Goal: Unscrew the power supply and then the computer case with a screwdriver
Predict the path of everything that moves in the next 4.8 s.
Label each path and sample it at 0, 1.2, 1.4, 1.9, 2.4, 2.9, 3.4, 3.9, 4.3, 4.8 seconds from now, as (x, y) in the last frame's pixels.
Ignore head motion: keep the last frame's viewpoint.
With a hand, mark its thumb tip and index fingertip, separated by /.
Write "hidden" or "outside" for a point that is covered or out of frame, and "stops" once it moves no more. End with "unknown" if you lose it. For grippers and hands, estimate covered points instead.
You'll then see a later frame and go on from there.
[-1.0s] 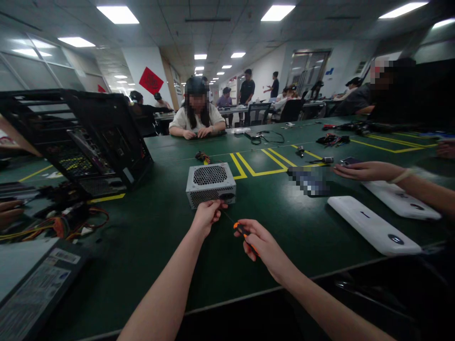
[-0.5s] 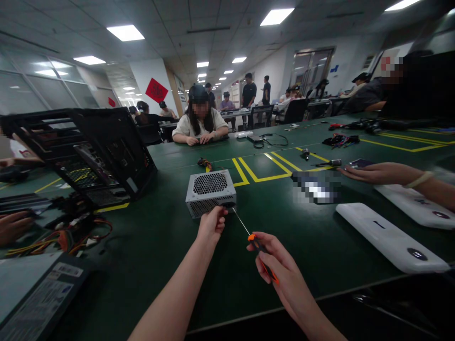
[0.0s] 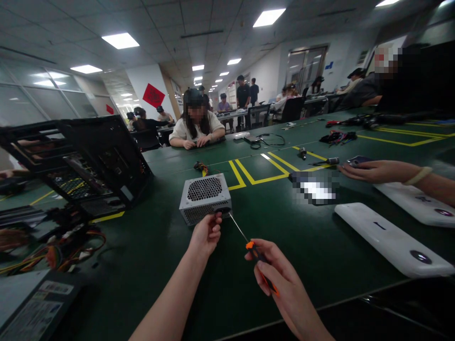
orange and black screwdriver: (256, 253) hidden hidden hidden (255, 263) (256, 259) (237, 253) (232, 249) (233, 252) (230, 249)
left hand: (215, 214)/(219, 214) (225, 220)/(231, 217) (224, 219)/(231, 216) (226, 221)/(231, 218) (219, 215)/(233, 213) (202, 207)/(217, 206) (207, 216)/(213, 220) (212, 222)/(218, 217) stops

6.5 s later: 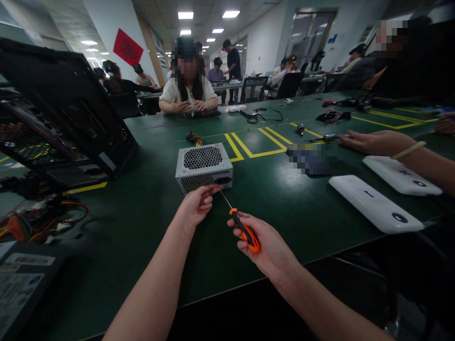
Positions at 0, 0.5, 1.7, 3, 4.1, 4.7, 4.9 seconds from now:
right hand: (240, 218)/(236, 214) (241, 217)/(237, 213) (241, 219)/(236, 213) (240, 224)/(237, 217) (234, 211)/(231, 206) stops

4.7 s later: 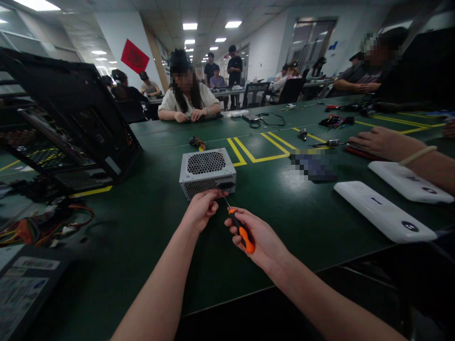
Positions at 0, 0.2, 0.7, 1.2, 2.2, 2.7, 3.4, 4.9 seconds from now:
left hand: (219, 194)/(223, 192) (220, 194)/(223, 192) (218, 196)/(217, 191) (217, 189)/(215, 171) (214, 188)/(215, 170) (215, 191)/(214, 171) (216, 190)/(220, 184) (229, 193)/(233, 203)

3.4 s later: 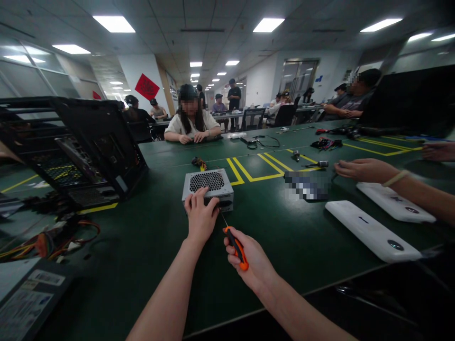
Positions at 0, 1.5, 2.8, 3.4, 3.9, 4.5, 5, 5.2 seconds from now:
left hand: (215, 209)/(218, 203) (226, 211)/(230, 221) (221, 212)/(225, 209) stops
right hand: (230, 230)/(227, 233) (231, 234)/(226, 234) (229, 276)/(220, 259) (228, 275)/(220, 249) (231, 253)/(224, 249) (232, 244)/(229, 239) (230, 245)/(227, 237) (232, 246)/(229, 241)

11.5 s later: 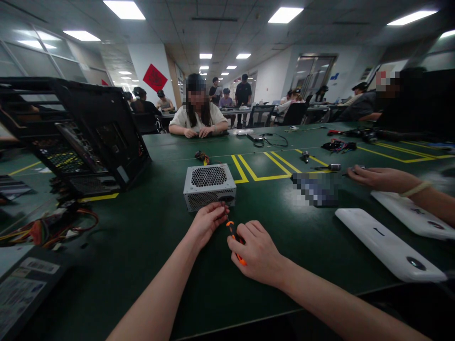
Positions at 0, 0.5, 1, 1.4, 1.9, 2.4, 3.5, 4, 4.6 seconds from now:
left hand: (225, 208)/(226, 204) (225, 209)/(226, 205) (225, 210)/(224, 205) (213, 205)/(213, 193) (219, 203)/(218, 186) stops
right hand: (235, 247)/(231, 243) (236, 247)/(234, 248) (232, 248)/(227, 238) (234, 248)/(228, 241) (233, 248)/(226, 240) (234, 247)/(228, 241) (228, 260)/(220, 243) (233, 255)/(229, 236) (229, 255)/(226, 249)

